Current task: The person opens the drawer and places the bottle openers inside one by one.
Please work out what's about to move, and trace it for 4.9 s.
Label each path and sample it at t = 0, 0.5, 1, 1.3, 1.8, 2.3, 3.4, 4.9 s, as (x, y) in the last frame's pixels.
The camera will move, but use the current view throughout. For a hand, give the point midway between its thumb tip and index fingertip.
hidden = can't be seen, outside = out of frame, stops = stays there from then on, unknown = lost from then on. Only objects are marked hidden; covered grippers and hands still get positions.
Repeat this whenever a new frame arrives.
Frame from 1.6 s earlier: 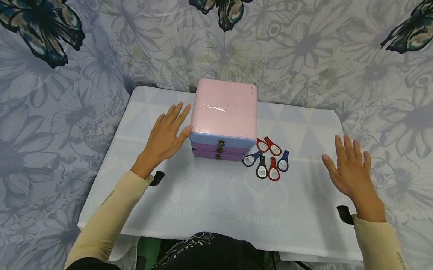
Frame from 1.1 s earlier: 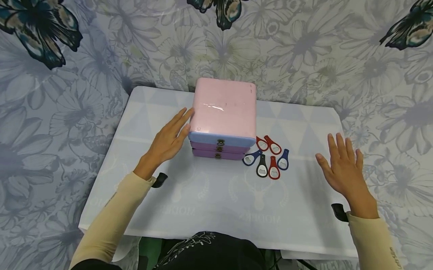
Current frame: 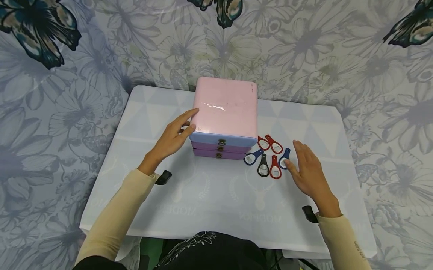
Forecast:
right hand: (290, 151) (278, 157) (259, 162) (245, 163) (232, 159) (224, 153) (219, 149) (217, 169)

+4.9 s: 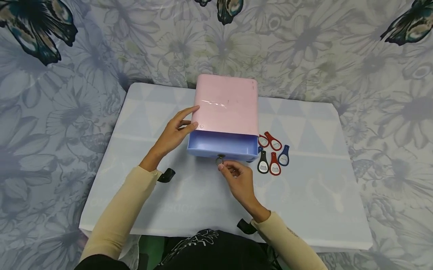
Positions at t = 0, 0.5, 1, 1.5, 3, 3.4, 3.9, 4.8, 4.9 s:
right hand: (219, 167) (219, 169) (218, 175) (218, 180) (248, 180) (263, 176) (278, 171) (289, 159) (288, 158)

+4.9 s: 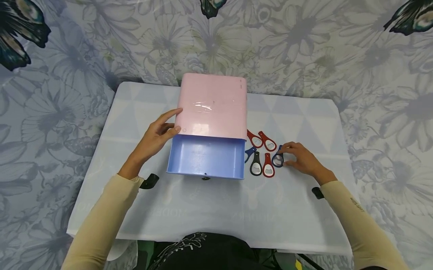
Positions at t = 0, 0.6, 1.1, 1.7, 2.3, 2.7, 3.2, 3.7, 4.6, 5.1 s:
blue bottle opener: (279, 156) (279, 157) (279, 158) (281, 159) (281, 160) (280, 159) (281, 151) (272, 148) (224, 151) (201, 155)
right hand: (282, 160) (281, 158) (280, 161) (281, 162) (284, 160) (284, 160) (285, 153) (277, 151) (226, 153) (201, 158)

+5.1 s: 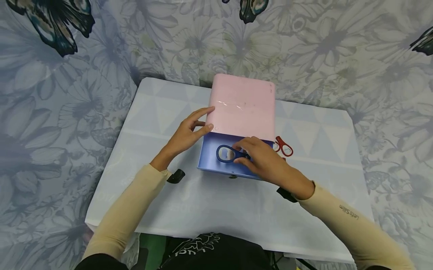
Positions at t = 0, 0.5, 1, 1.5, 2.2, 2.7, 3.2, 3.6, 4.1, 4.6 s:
blue bottle opener: (231, 154) (222, 154) (219, 153) (221, 156) stops
right hand: (234, 156) (224, 156) (221, 154) (231, 150) (254, 144) (271, 144) (282, 143) (288, 147) (291, 159) (292, 169)

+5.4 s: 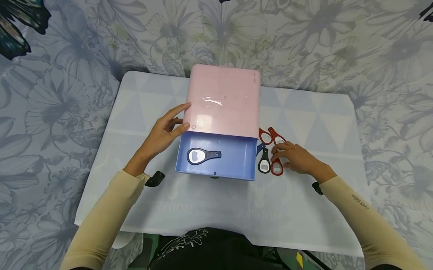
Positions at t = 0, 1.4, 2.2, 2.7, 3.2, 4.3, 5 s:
red bottle opener: (277, 164) (279, 167) (280, 170) (281, 175) (284, 166) (263, 152) (243, 153)
right hand: (279, 164) (283, 167) (285, 170) (287, 175) (290, 168) (276, 156) (256, 157)

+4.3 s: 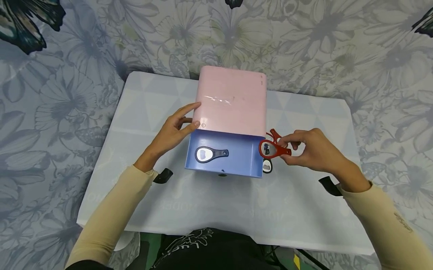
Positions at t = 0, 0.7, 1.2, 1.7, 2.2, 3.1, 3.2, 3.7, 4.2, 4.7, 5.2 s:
red bottle opener: (273, 150) (254, 150) (242, 149) (241, 148) (242, 146) (237, 145) stops
right hand: (283, 154) (265, 155) (252, 152) (251, 151) (251, 149) (253, 152) (253, 154) (247, 179) (229, 196) (222, 184) (222, 181)

